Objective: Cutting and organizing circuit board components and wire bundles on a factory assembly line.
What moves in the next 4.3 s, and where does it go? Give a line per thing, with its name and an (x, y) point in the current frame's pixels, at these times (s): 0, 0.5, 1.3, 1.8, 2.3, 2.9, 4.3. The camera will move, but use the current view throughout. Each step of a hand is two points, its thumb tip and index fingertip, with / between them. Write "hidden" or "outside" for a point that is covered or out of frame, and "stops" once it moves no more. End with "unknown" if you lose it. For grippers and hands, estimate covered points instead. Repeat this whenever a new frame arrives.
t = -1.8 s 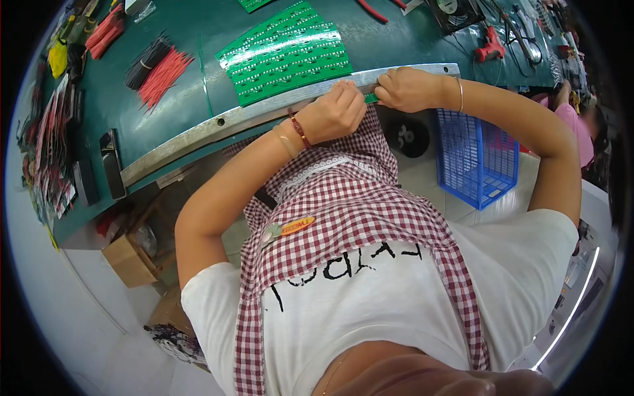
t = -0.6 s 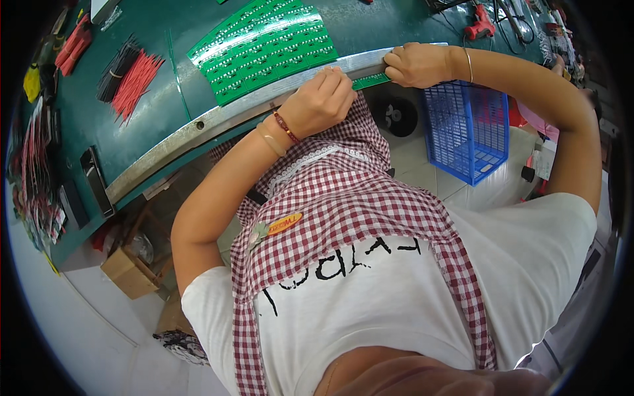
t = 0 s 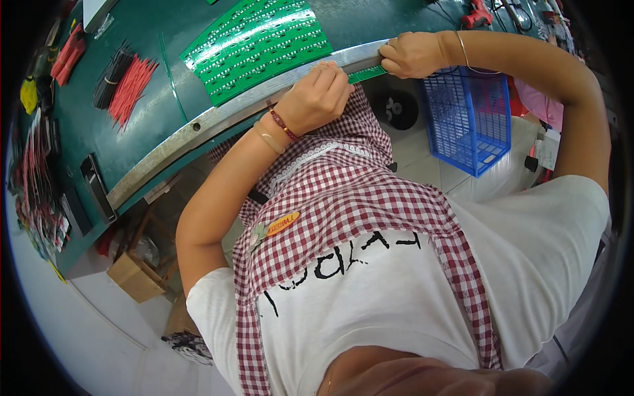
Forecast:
narrow green circuit board strip: (355, 76) (361, 81) (354, 40) (201, 30) (207, 24) outside (231, 2)
red-handled cutting pliers: outside outside outside outside outside (341, 56) (326, 60)
left hand: (348, 89)/(338, 77) (347, 96)/(349, 80) (356, 110)/(336, 74) (255, 32)/(258, 23) (247, 32)/(234, 13) (275, 14)/outside (276, 31)/outside
right hand: (394, 70)/(399, 59) (401, 77)/(397, 90) (425, 63)/(407, 67) outside outside (344, 73)/(336, 42) (334, 77)/(319, 50)

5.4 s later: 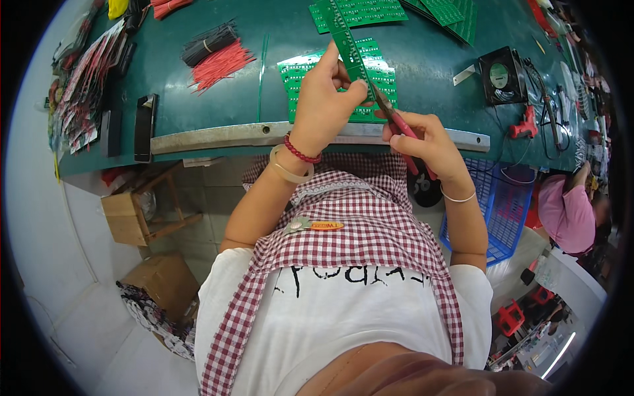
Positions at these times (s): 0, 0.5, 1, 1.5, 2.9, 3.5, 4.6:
red-handled cutting pliers: (400, 127) (391, 122) (396, 122) (398, 124) (400, 119) (395, 117) (398, 113)
left hand: (364, 84)/(360, 49) (363, 83)/(356, 54) (364, 84)/(359, 52) (363, 83)/(360, 63) (365, 78)/(363, 73) (361, 76)/(360, 75) (363, 78)/(367, 77)
right hand: (393, 141)/(379, 125) (394, 139)/(396, 107) (390, 135)/(388, 108) (396, 138)/(392, 111) (401, 131)/(397, 102) stops

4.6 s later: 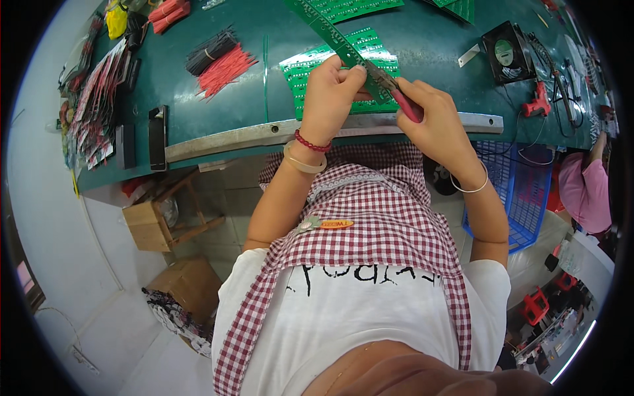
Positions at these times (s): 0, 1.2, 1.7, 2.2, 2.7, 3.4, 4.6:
narrow green circuit board strip: (339, 44) (342, 48) (344, 51) (355, 54) (351, 53) (353, 62) (354, 60)
left hand: (363, 67)/(367, 66) (357, 59)/(363, 61) stops
right hand: (405, 114)/(398, 87) (410, 115)/(400, 82) (404, 113)/(402, 83) (406, 107)/(399, 79) (401, 104)/(400, 75) (401, 108)/(395, 81) (401, 101)/(394, 75)

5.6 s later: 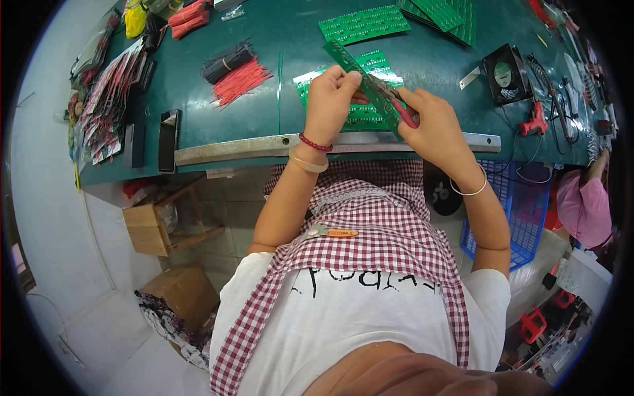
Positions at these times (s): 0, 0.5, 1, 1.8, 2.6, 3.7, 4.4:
narrow green circuit board strip: (369, 87) (372, 89) (378, 94) (383, 98) (387, 103) (390, 99) (388, 96)
red-handled cutting pliers: (402, 110) (395, 105) (396, 105) (400, 102) (398, 98) (396, 89) (394, 90)
left hand: (357, 70)/(359, 83) (360, 72)/(361, 85) (367, 77)/(371, 86) (360, 70)/(361, 84) (364, 74)/(366, 87) (375, 74)/(376, 88) (375, 73)/(374, 90)
right hand: (406, 122)/(401, 96) (404, 116)/(401, 91) (403, 116)/(400, 88) (404, 116)/(400, 91) (404, 112)/(396, 85) (404, 101)/(406, 91) (403, 104)/(402, 80)

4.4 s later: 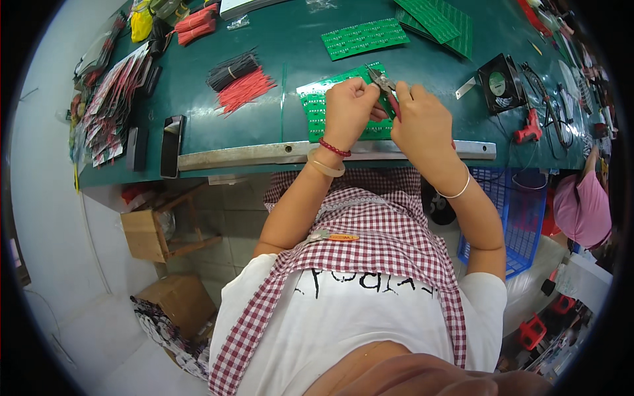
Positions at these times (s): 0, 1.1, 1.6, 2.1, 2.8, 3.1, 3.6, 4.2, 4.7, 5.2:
narrow green circuit board strip: (387, 107) (239, 132) (303, 66) (381, 39) hidden hidden hidden hidden hidden hidden
red-handled cutting pliers: (393, 101) (324, 93) (408, 73) (452, 92) (454, 105) stops
large green circuit board panel: (355, 114) (355, 114) (355, 114) (355, 114) (355, 114) (355, 114) (365, 108) (404, 184) stops
left hand: (376, 84)/(374, 100) (236, 114)/(240, 108) (303, 59)/(305, 48) (384, 52)/(377, 27) outside (354, 105)/(363, 72) (336, 126)/(334, 96) (370, 174)/(378, 177) stops
right hand: (402, 114)/(401, 91) (302, 84)/(308, 88) (400, 79)/(400, 64) (419, 96)/(423, 79) (532, 232)/(439, 185) (496, 202)/(469, 218) (403, 97)/(409, 93) (442, 172)/(436, 169) stops

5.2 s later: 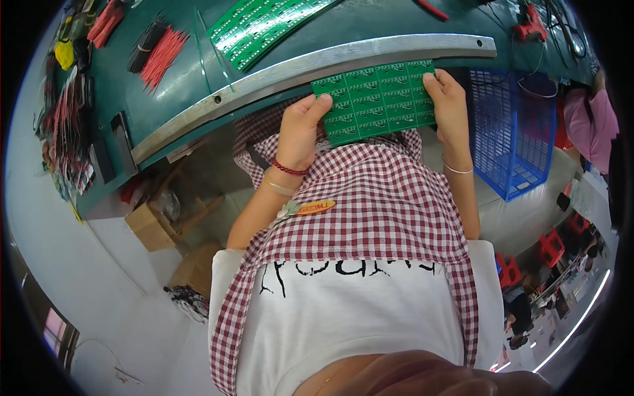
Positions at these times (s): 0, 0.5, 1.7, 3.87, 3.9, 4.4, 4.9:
large green circuit board panel: (376, 101) (385, 100) (389, 99) (449, 102) (449, 98) (440, 128) (413, 106)
left hand: (328, 96)/(342, 96) (337, 94)/(350, 99) (340, 91)/(351, 96) (402, 101)/(408, 81) (402, 100)/(408, 79) (396, 86)/(413, 65) (384, 83)/(380, 71)
right hand: (427, 74)/(418, 74) (434, 73)/(424, 74) (436, 72)/(431, 77) (465, 69)/(465, 86) (467, 68)/(466, 85) (480, 102)/(469, 97) (436, 67)/(429, 66)

